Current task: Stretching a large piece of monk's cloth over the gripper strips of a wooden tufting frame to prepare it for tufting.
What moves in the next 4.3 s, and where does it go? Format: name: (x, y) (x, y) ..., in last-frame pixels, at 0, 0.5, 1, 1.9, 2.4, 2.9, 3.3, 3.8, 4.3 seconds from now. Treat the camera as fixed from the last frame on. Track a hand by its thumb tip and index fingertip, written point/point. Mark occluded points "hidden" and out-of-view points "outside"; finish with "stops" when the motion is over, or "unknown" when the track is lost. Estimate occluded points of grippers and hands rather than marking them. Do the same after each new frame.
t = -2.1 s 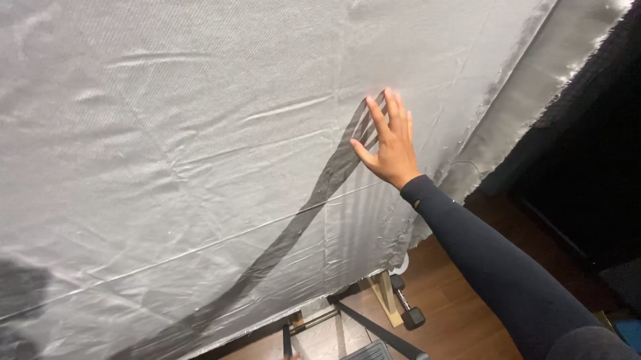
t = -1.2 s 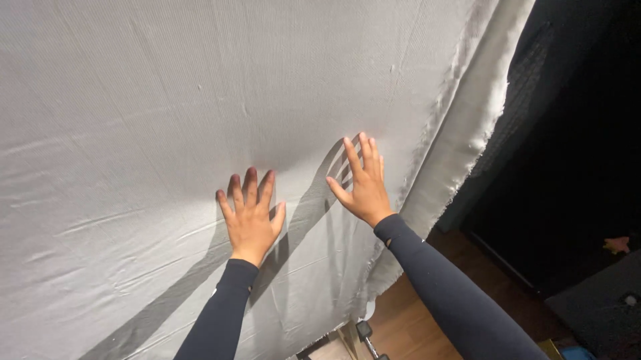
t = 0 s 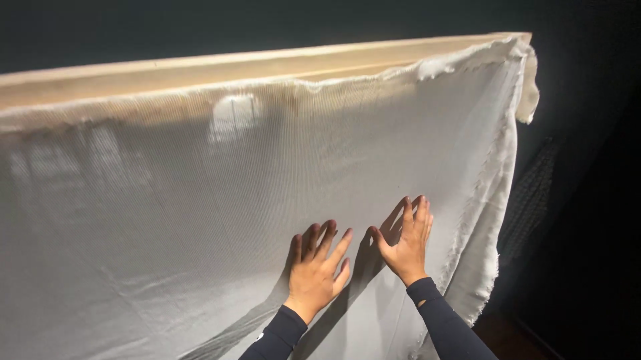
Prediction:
large white monk's cloth: (230, 240) (253, 236) (267, 223) (310, 227) (307, 228) (309, 229) (312, 227) (307, 224) (304, 223)
left hand: (346, 259)/(349, 229) (360, 227)/(367, 199) (385, 165)/(389, 142) (377, 119)/(370, 108) (376, 113)/(368, 107) (380, 108)/(379, 100) (380, 103)/(377, 96) (372, 116)/(366, 106) (369, 109)/(369, 101)
right hand: (371, 231)/(408, 197) (383, 199)/(421, 161) (403, 162)/(414, 137) (392, 114)/(385, 96) (388, 105)/(390, 100) (392, 104)/(394, 103) (392, 105)/(396, 99) (391, 107)/(393, 97) (390, 106)/(401, 105)

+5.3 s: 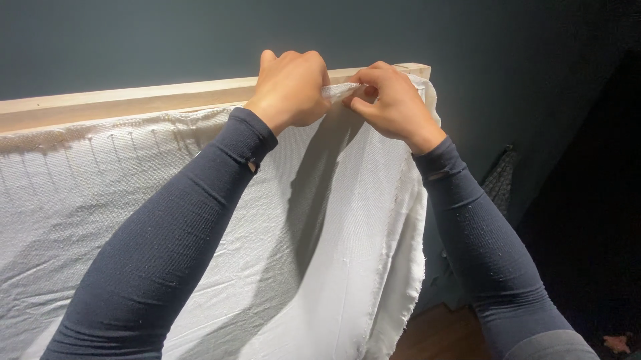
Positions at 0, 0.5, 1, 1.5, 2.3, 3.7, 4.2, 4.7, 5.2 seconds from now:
large white monk's cloth: (230, 255) (235, 257) (225, 259) (227, 256) (225, 256) (232, 248) (229, 256) (218, 258) (217, 252)
left hand: (317, 105)/(319, 96) (316, 94)/(315, 88) (314, 114)/(306, 91) (313, 95)/(312, 82) (311, 115)/(305, 96) (314, 112)/(302, 92) (308, 109)/(297, 97) (309, 105)/(296, 92) (305, 103)/(294, 91)
right hand: (347, 102)/(352, 89) (353, 99)/(354, 85) (346, 101)/(353, 83) (344, 100)/(355, 80) (337, 108)/(348, 83) (329, 260)/(321, 234) (336, 124)/(345, 93) (328, 99)/(326, 92) (328, 99)/(329, 94)

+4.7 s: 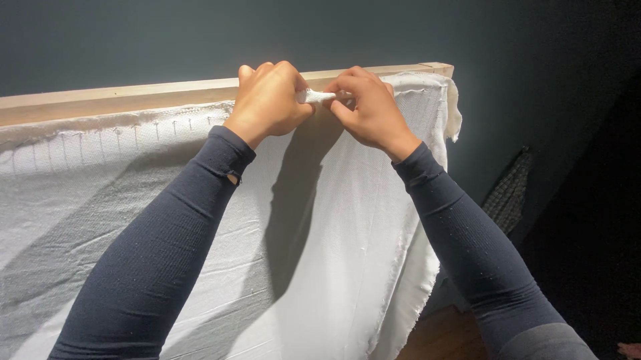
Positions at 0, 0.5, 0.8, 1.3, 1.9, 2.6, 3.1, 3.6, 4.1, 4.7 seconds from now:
large white monk's cloth: (228, 252) (228, 246) (228, 248) (227, 250) (221, 255) (218, 254) (209, 254) (208, 257) (208, 259) (201, 266)
left hand: (313, 108)/(300, 96) (308, 106)/(298, 95) (307, 108)/(296, 96) (306, 109)/(301, 101) (294, 124)/(284, 103) (290, 104)/(284, 97) (302, 108)/(285, 96) (292, 110)/(286, 98) (297, 108)/(288, 92) (278, 128)/(268, 109)
right hand: (330, 102)/(329, 95) (330, 102)/(331, 97) (328, 103)/(333, 97) (330, 104)/(333, 100) (324, 97)/(332, 94) (322, 97)/(331, 93) (308, 111)/(304, 101) (308, 107)/(307, 99) (305, 110)/(307, 100) (305, 110)/(320, 96)

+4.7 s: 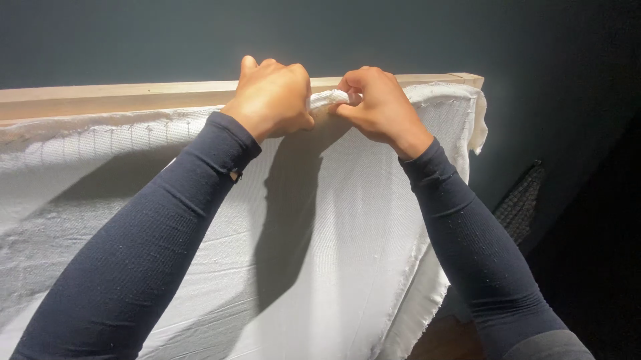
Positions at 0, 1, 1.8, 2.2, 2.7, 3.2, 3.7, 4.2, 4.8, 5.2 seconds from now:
large white monk's cloth: (228, 255) (223, 256) (225, 262) (222, 263) (218, 263) (222, 266) (223, 269) (217, 266) stops
left hand: (306, 124)/(297, 106) (305, 113)/(299, 92) (307, 109)/(297, 97) (297, 127)/(289, 112) (294, 115)/(293, 101) (304, 118)/(297, 106) (306, 123)/(301, 113) (306, 125)/(300, 119) (307, 121)/(292, 106) (291, 138)/(289, 121)
right hand: (333, 108)/(347, 95) (331, 108)/(352, 102) (325, 119)/(328, 99) (324, 117)/(332, 101) (327, 115)/(338, 104) (315, 126)/(320, 110) (312, 126)/(318, 116) (320, 126)/(318, 113) (321, 121)/(330, 107) (312, 130)/(311, 114)

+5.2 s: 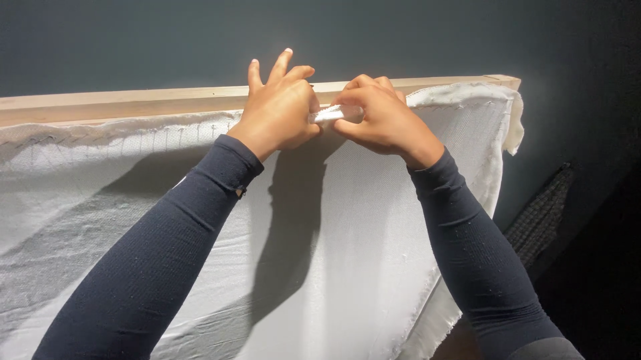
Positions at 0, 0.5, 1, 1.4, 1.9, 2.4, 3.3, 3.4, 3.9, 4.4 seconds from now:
left hand: (315, 133)/(312, 116) (321, 121)/(314, 115) (320, 116)/(317, 112) (322, 117)/(316, 111) (326, 114)/(319, 102) (318, 108)/(313, 101) (325, 129)/(318, 125) (325, 130)/(319, 124) (322, 136)/(324, 119) (310, 139)/(310, 100)
right hand: (337, 125)/(336, 109) (331, 122)/(332, 111) (334, 120)/(336, 109) (335, 115)/(343, 105) (355, 99)/(358, 91) (353, 128)/(356, 120) (326, 133)/(331, 134) (325, 133)/(330, 135) (329, 154)/(334, 136) (319, 168)/(335, 137)

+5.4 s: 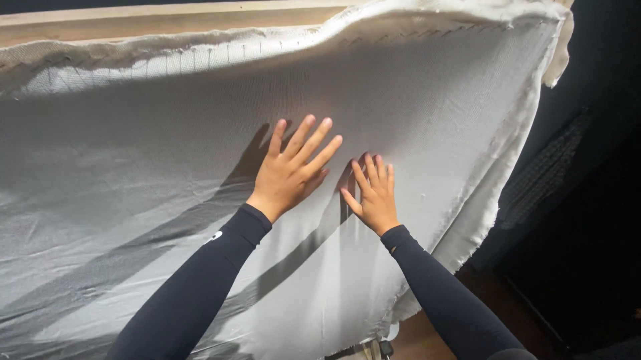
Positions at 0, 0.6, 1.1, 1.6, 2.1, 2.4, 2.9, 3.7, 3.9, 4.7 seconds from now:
large white monk's cloth: (235, 195) (237, 193) (241, 193) (241, 204) (236, 205) (224, 204) (218, 189) (243, 202) stops
left hand: (325, 167)/(338, 136) (317, 204)/(331, 175) (316, 201)/(332, 179) (325, 204)/(338, 180) (320, 201)/(333, 176) (307, 200)/(317, 166) (313, 154)/(304, 109) (314, 75)/(310, 61) (310, 65)/(302, 60) (336, 81)/(322, 59)
right hand: (343, 190)/(354, 159) (384, 208)/(395, 199) (359, 214)/(358, 210) (347, 233)/(342, 229) (340, 233)/(334, 228) (333, 210)/(328, 208) (358, 131)/(354, 122) (359, 76)/(369, 64) (363, 68)/(374, 62) (358, 64)/(361, 53)

